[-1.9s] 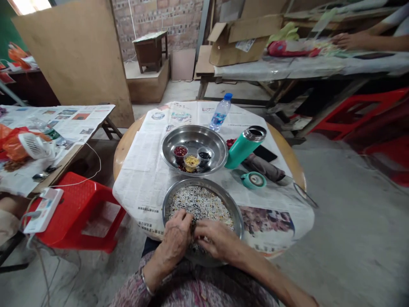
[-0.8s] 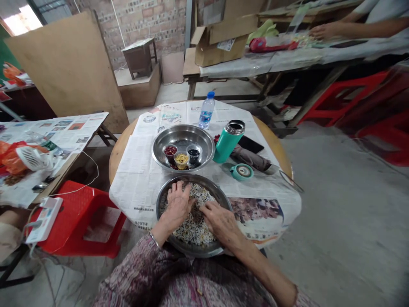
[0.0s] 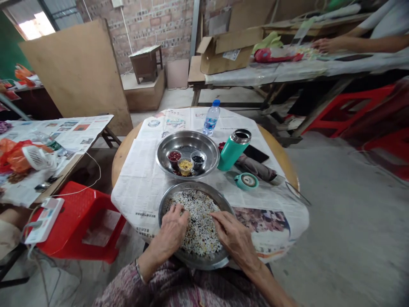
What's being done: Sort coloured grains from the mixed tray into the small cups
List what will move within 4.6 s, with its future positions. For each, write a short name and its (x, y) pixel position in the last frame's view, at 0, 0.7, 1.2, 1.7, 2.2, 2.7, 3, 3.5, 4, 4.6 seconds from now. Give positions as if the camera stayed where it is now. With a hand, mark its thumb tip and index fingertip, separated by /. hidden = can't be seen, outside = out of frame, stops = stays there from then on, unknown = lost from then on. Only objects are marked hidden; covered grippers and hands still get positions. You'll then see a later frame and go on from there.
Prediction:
black grain: (210, 214) (201, 161) (194, 158) hidden hidden hidden hidden hidden hidden hidden
left hand: (187, 222)/(191, 218) (189, 235)/(192, 236) (192, 234)/(193, 237) (181, 231)/(190, 226) (181, 231)/(189, 228) (184, 233)/(192, 227) (186, 226)/(195, 221) (173, 166)/(176, 166) (171, 158)/(170, 160) (186, 225)/(186, 228)
right hand: (216, 219)/(208, 215) (203, 163)/(200, 164) (197, 159)/(195, 161) (197, 218)/(195, 223) (199, 205)/(196, 202) (205, 218)/(202, 217) (209, 230)/(201, 229) (215, 232)/(209, 228) stops

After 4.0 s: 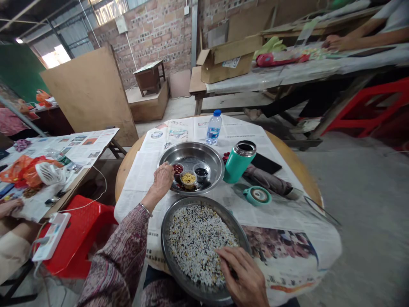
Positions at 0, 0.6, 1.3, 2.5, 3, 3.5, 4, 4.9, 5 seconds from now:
left hand: (173, 171)/(173, 173) (190, 248)/(190, 252) (189, 236)/(193, 232) (205, 246)/(212, 245) (223, 241)/(226, 231) (189, 257)/(194, 260) (205, 239)/(211, 242) (200, 240)/(205, 228) (200, 237)/(201, 224)
right hand: (225, 258)/(216, 252) (225, 258)/(216, 252) (224, 258)/(216, 255) (237, 264)/(227, 257) stops

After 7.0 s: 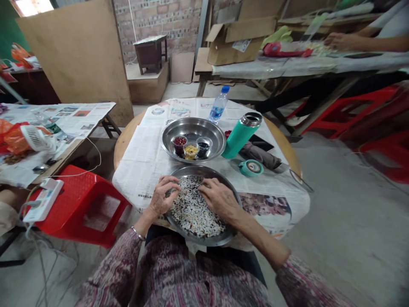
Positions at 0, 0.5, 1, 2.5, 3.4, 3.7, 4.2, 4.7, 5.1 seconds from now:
yellow grain: hidden hidden hidden (204, 207) (185, 149) (186, 150) (186, 150) hidden hidden
right hand: (201, 194)/(198, 194) (190, 215)/(182, 215) (202, 206)/(196, 206) (207, 209)/(204, 209) (187, 151)/(184, 153) (188, 151)/(187, 154) (188, 150)/(187, 152) (192, 179)/(192, 182) (197, 201)/(194, 204)

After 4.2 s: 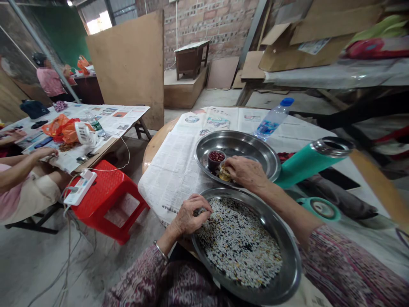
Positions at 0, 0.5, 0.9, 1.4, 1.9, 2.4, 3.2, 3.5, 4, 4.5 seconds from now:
left hand: (211, 212)/(213, 216) (212, 211)/(214, 216) (212, 211)/(214, 215) (212, 211)/(214, 215) (211, 211)/(215, 215) (211, 211)/(214, 215) (211, 211)/(215, 214) (212, 212)/(215, 215) (214, 215)/(215, 216) (264, 267)/(273, 236)
right hand: (226, 167)/(225, 169) (230, 204)/(230, 208) (231, 230)/(226, 232) (230, 239)/(222, 236) (219, 222)/(214, 221) (228, 246)/(220, 246) (233, 248)/(227, 253) (249, 267)/(242, 274) (261, 250)/(256, 249) (283, 271)/(274, 257)

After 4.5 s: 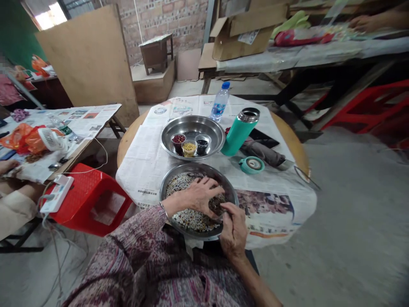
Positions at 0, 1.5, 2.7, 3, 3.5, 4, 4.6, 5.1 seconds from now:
left hand: (217, 216)/(222, 193) (197, 209)/(204, 211) (208, 196)/(216, 190) (205, 216)/(211, 207) (190, 200)/(187, 181) (198, 216)/(204, 219) (210, 213)/(217, 206) (199, 195)/(197, 176)
right hand: (226, 214)/(220, 206) (221, 208)/(216, 207) (220, 208)/(216, 209) (220, 208)/(215, 207) (220, 208)/(215, 208) (221, 208)/(214, 207) (225, 208)/(219, 202) (225, 208)/(219, 202)

